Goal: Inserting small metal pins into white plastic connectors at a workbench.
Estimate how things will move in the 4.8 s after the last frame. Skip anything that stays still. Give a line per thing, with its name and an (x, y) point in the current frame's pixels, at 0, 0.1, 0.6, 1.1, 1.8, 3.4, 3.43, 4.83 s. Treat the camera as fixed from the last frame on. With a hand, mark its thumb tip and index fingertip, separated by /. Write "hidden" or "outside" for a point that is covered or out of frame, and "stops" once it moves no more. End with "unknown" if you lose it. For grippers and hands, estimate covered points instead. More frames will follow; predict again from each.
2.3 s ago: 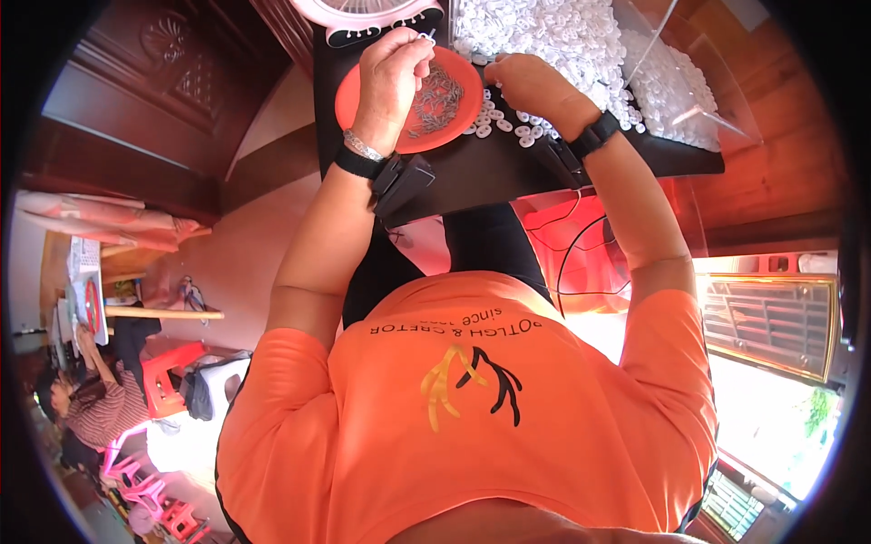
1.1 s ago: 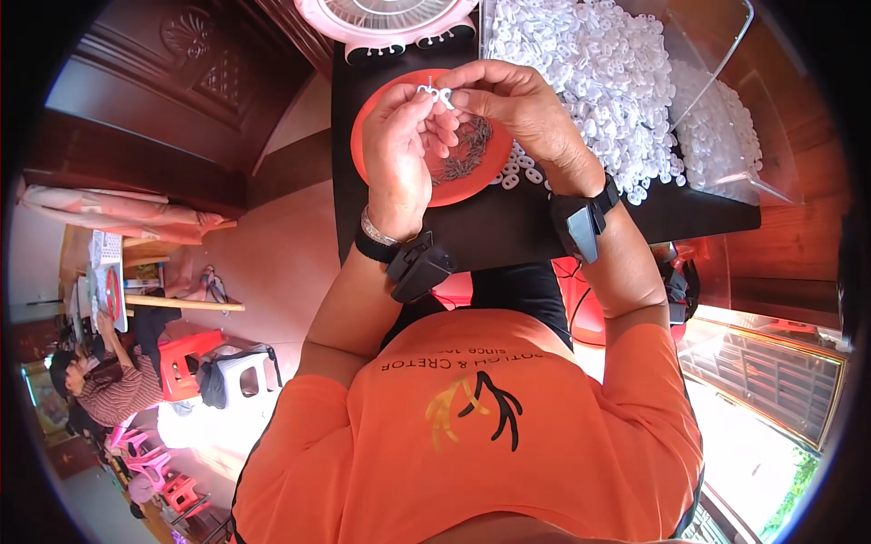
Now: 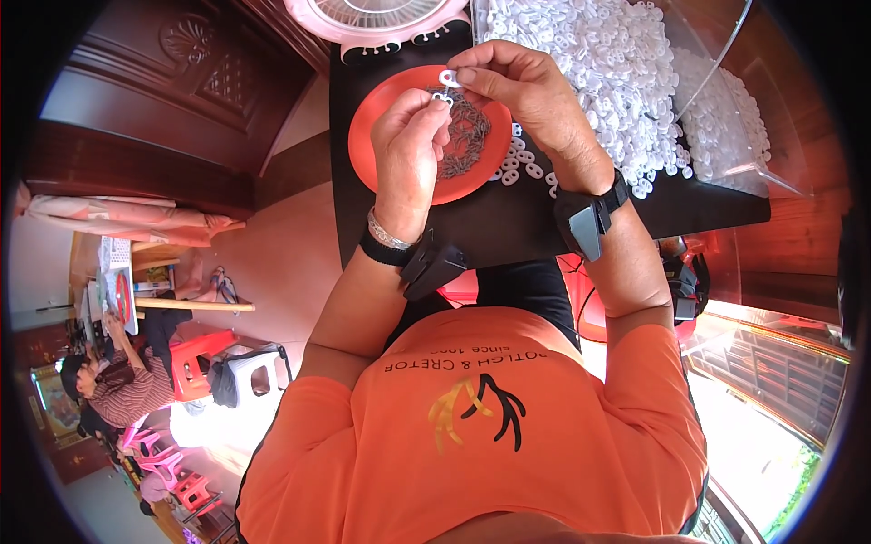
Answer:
white plastic connector half: (450, 79) (450, 79) (441, 88) (436, 94) (441, 102) hidden hidden hidden
left hand: (443, 102)/(446, 115) (442, 102)/(446, 116) (436, 98)/(445, 113) (428, 97)/(441, 102) (424, 98)/(438, 103) (449, 542)/outside (445, 541)/outside (419, 212)/(448, 207)
right hand: (463, 75)/(450, 68) (463, 76)/(450, 69) (452, 100)/(443, 84) (442, 122)/(437, 92) (434, 123)/(431, 98) unknown

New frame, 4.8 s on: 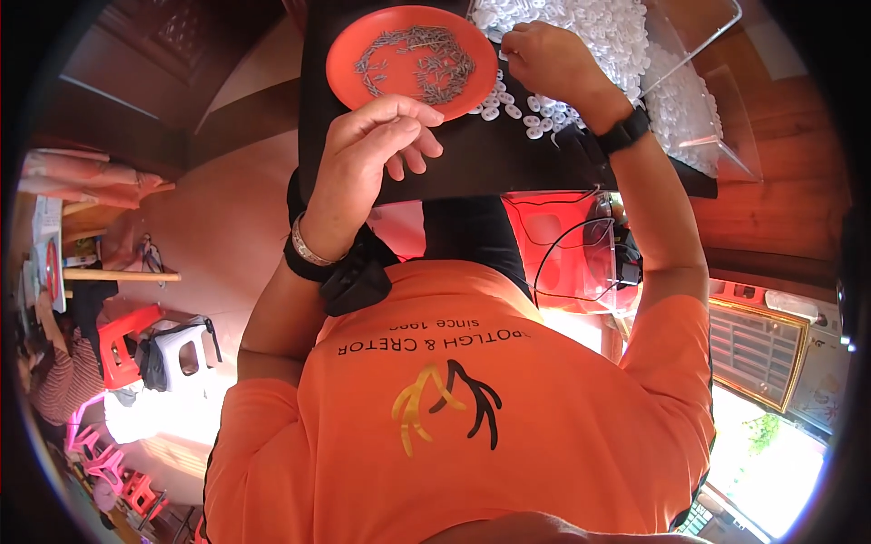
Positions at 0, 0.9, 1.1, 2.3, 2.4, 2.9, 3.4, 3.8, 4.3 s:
left hand: (410, 122)/(437, 123) (407, 133)/(423, 141) (401, 136)/(410, 146) (409, 124)/(419, 138) (411, 126)/(418, 138) (415, 130)/(422, 141) (413, 131)/(420, 146) (414, 133)/(418, 150) (419, 137)/(421, 153)
right hand: (516, 53)/(515, 50) (427, 145)/(414, 125) (430, 72)/(421, 63) (444, 67)/(440, 66) (442, 74)/(436, 77) (422, 109)/(426, 121) (426, 110)/(427, 119) (423, 118)/(427, 127) (429, 122)/(436, 121)

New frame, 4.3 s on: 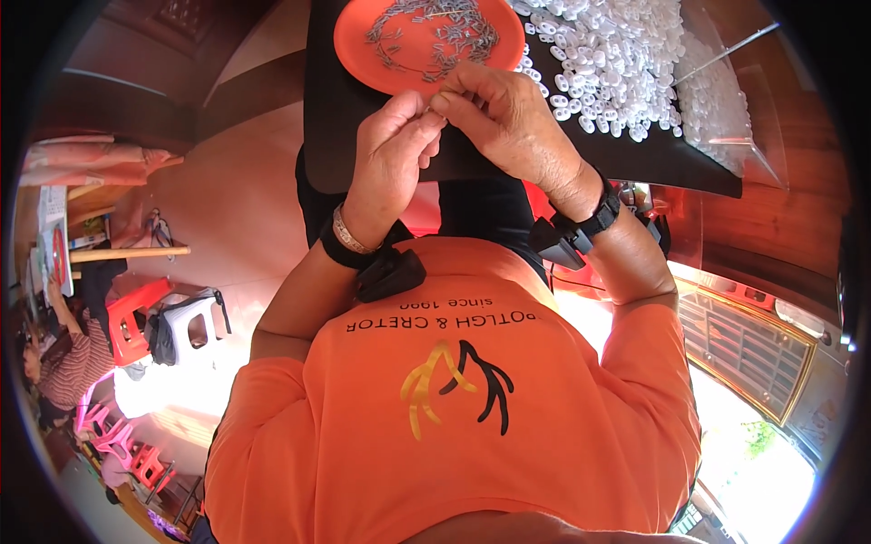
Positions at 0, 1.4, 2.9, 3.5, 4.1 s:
white plastic connector half: hidden (431, 114) (405, 92) (403, 99) (410, 105)
small metal pin: hidden (440, 108) (407, 83) (406, 89) (415, 94)
white plastic connector half: hidden hidden (442, 118) (429, 105) (440, 86)
left hand: (438, 113)/(439, 131) (432, 115)/(436, 128) (390, 91)/(411, 107) (387, 99)/(408, 110) (399, 102)/(412, 112)
right hand: (448, 98)/(456, 97) (560, 65)/(558, 60) (443, 109)/(432, 101) (442, 111)/(424, 91) (447, 85)/(434, 79)

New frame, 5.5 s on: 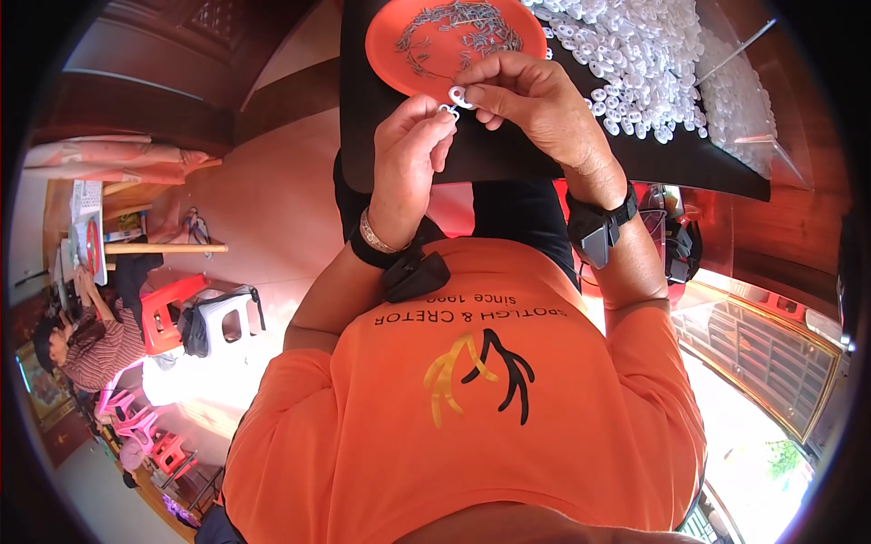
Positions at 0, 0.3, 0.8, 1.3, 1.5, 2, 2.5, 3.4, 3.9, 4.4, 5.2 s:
white plastic connector half: (461, 97) (455, 102) (453, 98) (458, 105) (459, 108) (460, 109) (458, 112) (450, 102) (454, 110) (454, 112) (452, 118)
left hand: (446, 114)/(448, 131) (449, 114)/(451, 133) (443, 109)/(455, 124) (442, 106)/(460, 121) (446, 106)/(463, 119) (441, 108)/(461, 114) (447, 111)/(456, 124) (436, 106)/(454, 114) (441, 109)/(455, 122) (443, 111)/(454, 126) (440, 118)/(454, 133)
right hand: (472, 93)/(460, 86) (466, 99)/(456, 92) (465, 110)/(454, 96) (461, 130)/(459, 101) (463, 132)/(455, 103) (466, 131)/(450, 102) (466, 130)/(446, 106) (464, 123)/(456, 96) (466, 124)/(456, 100) (465, 128)/(451, 104) (461, 133)/(449, 109)

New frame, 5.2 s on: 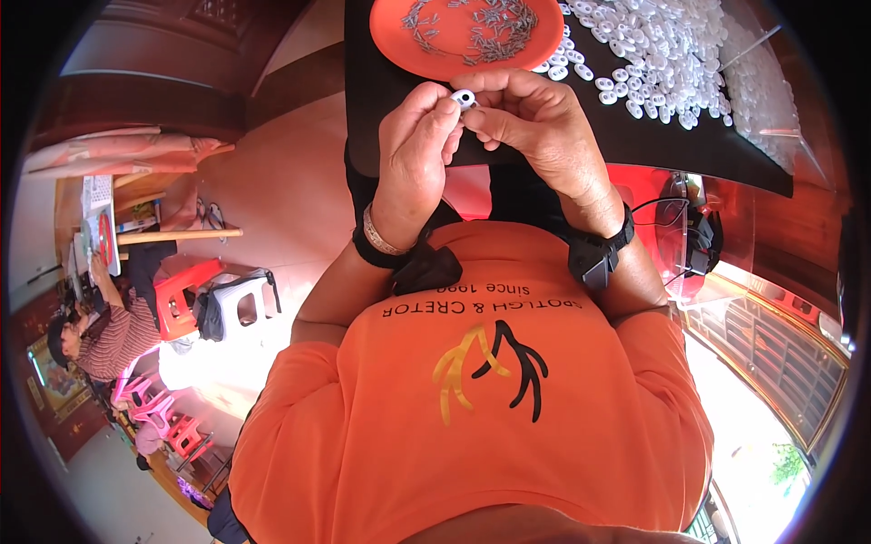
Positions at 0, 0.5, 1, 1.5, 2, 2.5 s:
white plastic connector half: (463, 105) (466, 109) (480, 120) (483, 117) (522, 99) hidden
white plastic connector half: (463, 98) (466, 103) (480, 116) (483, 112) (523, 94) hidden
left hand: (449, 98)/(466, 113) (439, 105)/(453, 127) (451, 118)/(465, 143) (468, 96)/(477, 130) (462, 106)/(465, 137) (462, 104)/(466, 132)
right hand: (473, 113)/(459, 88) (470, 121)/(459, 95) (475, 135)/(471, 114) (484, 134)/(479, 99) (522, 119)/(537, 80) (705, 42)/(704, 33)

